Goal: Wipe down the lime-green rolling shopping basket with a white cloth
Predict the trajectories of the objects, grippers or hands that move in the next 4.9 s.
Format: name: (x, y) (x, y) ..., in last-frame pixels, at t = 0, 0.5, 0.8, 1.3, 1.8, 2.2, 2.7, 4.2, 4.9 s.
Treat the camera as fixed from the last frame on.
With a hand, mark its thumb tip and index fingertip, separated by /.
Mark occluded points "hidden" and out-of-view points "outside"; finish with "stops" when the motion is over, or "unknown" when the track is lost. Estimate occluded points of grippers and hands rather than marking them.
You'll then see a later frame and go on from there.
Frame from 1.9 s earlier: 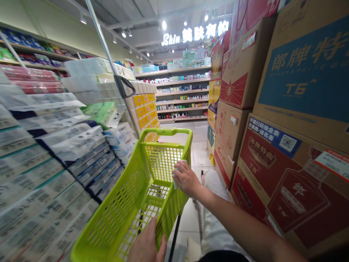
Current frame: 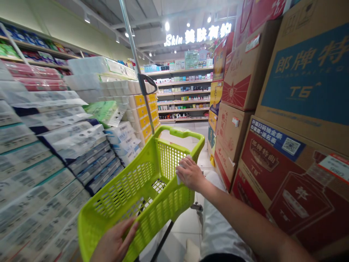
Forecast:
white cloth: (180, 175) (181, 177) (199, 158) (180, 174) (193, 164) (190, 173) (182, 181) (190, 171) (185, 176)
left hand: (138, 225)/(140, 220) (140, 223)/(142, 219) (137, 223)/(139, 221) (159, 200)/(160, 185) (171, 194)/(168, 185) (166, 197)/(166, 189) (165, 197)/(164, 190) (164, 197)/(163, 190) (162, 198)/(162, 190)
right hand: (176, 172)/(176, 172) (177, 172)/(178, 174) (196, 153)/(194, 153) (169, 185)/(170, 184) (192, 158)/(191, 159) (186, 168)/(186, 168) (181, 174)/(180, 173) (190, 163)/(187, 162) (185, 167)/(183, 167)

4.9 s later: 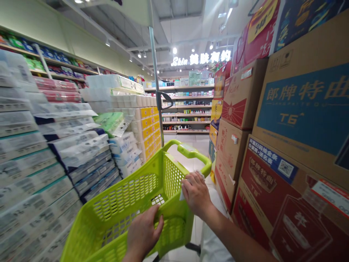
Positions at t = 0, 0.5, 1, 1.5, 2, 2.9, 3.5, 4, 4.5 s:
lime-green rolling shopping basket: (139, 204) (138, 205) (137, 206) (139, 204) (144, 205) (160, 179) (163, 177) (162, 180) (164, 180)
white cloth: (184, 192) (184, 192) (202, 175) (196, 193) (202, 196) (197, 190) (192, 176) (178, 187) (183, 174)
left hand: (159, 215)/(160, 206) (159, 216)/(160, 207) (158, 216)/(158, 208) (141, 217)/(145, 207) (144, 213)/(149, 202) (173, 192)/(179, 192) (173, 195)/(172, 207) (167, 198)/(168, 210) (160, 202)/(163, 211)
right hand: (185, 182)/(182, 182) (185, 182)/(182, 183) (202, 166)/(198, 169) (199, 183)/(193, 182) (205, 187)/(198, 184) (195, 185)/(186, 181) (188, 170)/(182, 171) (169, 177)/(176, 180) (180, 169)/(184, 174)

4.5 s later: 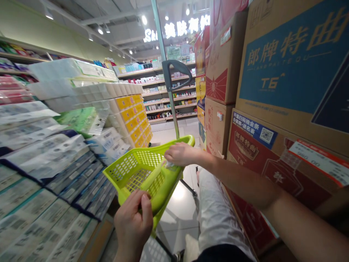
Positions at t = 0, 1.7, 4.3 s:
white cloth: (170, 162) (162, 170) (149, 148)
right hand: (166, 158)/(171, 162) (153, 184)/(148, 174) (148, 146)/(150, 147)

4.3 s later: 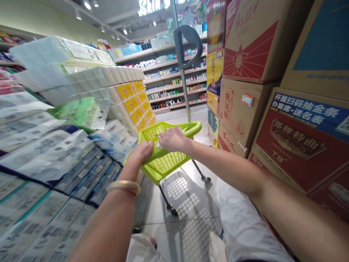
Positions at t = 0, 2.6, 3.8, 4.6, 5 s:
white cloth: (162, 143) (164, 143) (181, 140) (184, 141) (172, 142)
right hand: (161, 141)/(163, 141) (157, 141)/(162, 143) (179, 146)/(171, 138) (182, 143)/(174, 135) (168, 153)/(161, 144)

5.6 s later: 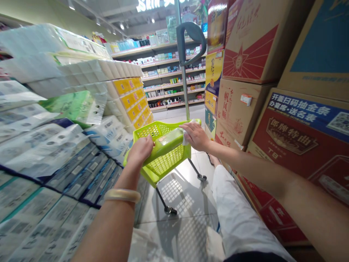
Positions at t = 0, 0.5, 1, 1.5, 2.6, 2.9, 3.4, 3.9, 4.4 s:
lime-green rolling shopping basket: (161, 151) (162, 151) (163, 151) (164, 151) (147, 150) (142, 152) (139, 155) (137, 157) (137, 158)
white cloth: (187, 136) (163, 140) (190, 134) (197, 142) (176, 146) (177, 148) (166, 167) (165, 172) (168, 166)
left hand: (149, 136)/(152, 146) (150, 138)/(152, 145) (151, 141)/(151, 148) (141, 147)/(143, 150) (169, 149)/(174, 134) (162, 151)/(168, 137) (157, 149)/(165, 141) (159, 144)/(168, 139) (160, 138)/(170, 135)
right hand: (183, 135)/(178, 128) (158, 137)/(164, 140) (186, 129)/(188, 133) (195, 141)/(189, 138) (179, 143)/(175, 135) (175, 148)/(171, 140) (169, 183)/(161, 167) (165, 189)/(152, 178) (167, 182)/(157, 171)

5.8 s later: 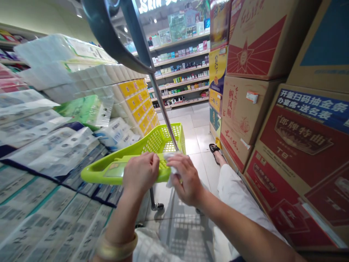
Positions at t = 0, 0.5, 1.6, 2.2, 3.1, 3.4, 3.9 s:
lime-green rolling shopping basket: (143, 153) (143, 153) (145, 153) (145, 153) (147, 155) (146, 154) (146, 164)
white cloth: (172, 166) (174, 163) (180, 168) (180, 169) (173, 150) (168, 133) (161, 162)
left hand: (156, 154)/(156, 163) (159, 153)/(159, 159) (162, 154)/(162, 159) (164, 154)/(162, 163) (160, 157)/(161, 166) (157, 159)/(159, 165) (136, 165)/(142, 168)
right hand: (173, 175)/(164, 167) (173, 177)/(165, 168) (181, 175)/(172, 167) (185, 167)/(175, 163) (172, 144)/(171, 137) (167, 134)/(165, 126) (159, 159)/(158, 152)

